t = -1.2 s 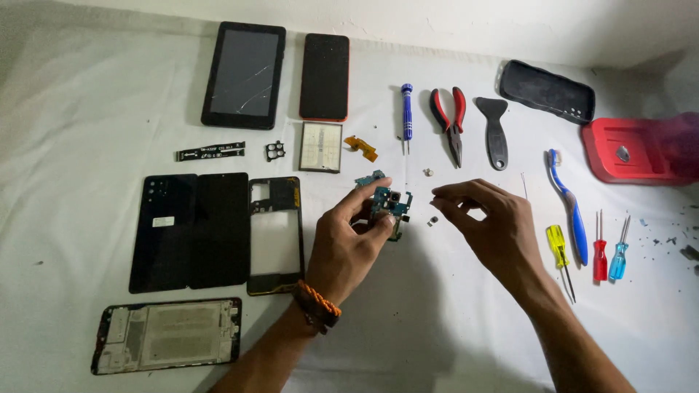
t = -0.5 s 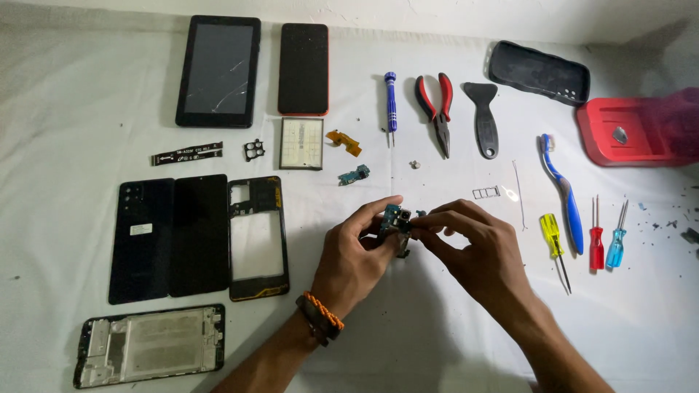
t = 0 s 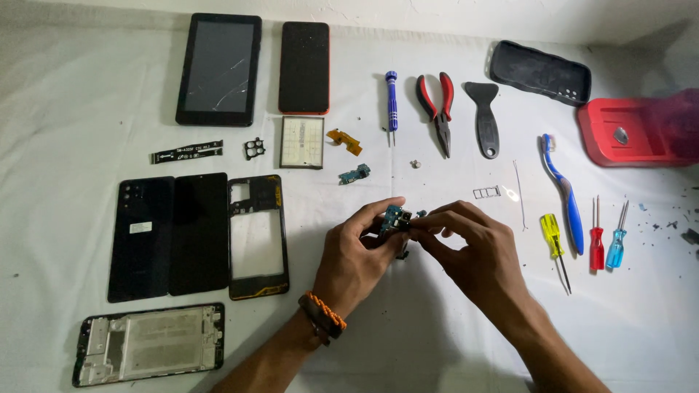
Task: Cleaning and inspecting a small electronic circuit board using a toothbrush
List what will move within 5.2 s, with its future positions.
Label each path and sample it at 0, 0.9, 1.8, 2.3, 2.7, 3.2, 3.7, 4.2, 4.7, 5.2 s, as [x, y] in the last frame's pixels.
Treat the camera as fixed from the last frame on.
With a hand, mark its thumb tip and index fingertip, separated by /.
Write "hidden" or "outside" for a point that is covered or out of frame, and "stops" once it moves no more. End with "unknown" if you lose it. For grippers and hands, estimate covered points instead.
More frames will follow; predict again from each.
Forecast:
small blue-green circuit board: [396, 224] [389, 224] [398, 225] [399, 226] [401, 228] [411, 230] [414, 229] [399, 217] [392, 219] [402, 222]
tiny camera module: hidden hidden hidden hidden hidden [452, 207] [468, 216] [446, 217] [427, 224] [419, 222]
left hand: [404, 238]/[402, 200] [397, 238]/[400, 208] [401, 235]/[399, 200] [401, 234]/[400, 202] [400, 237]/[403, 200] [410, 238]/[414, 211] [408, 238]/[415, 244] [373, 240]/[404, 201] [385, 215]/[375, 200] [394, 224]/[381, 218]
right hand: [413, 236]/[409, 224] [411, 234]/[407, 224] [431, 227]/[423, 218] [432, 238]/[422, 226] [428, 235]/[418, 221] [458, 216]/[460, 196] [480, 226]/[473, 202] [458, 223]/[448, 210] [429, 230]/[427, 215] [422, 230]/[421, 226]

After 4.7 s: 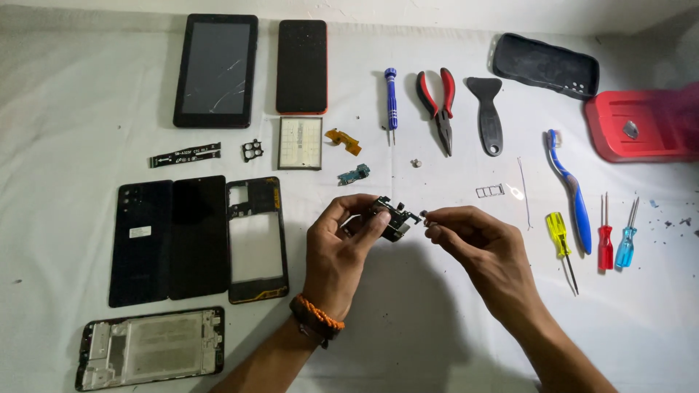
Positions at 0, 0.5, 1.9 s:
small blue-green circuit board: [392, 219] [402, 222] [405, 231]
left hand: [385, 215]/[375, 199] [394, 224]/[382, 218] [409, 241]/[399, 233]
right hand: [430, 230]/[428, 214] [423, 230]/[422, 226] [426, 229]/[430, 229]

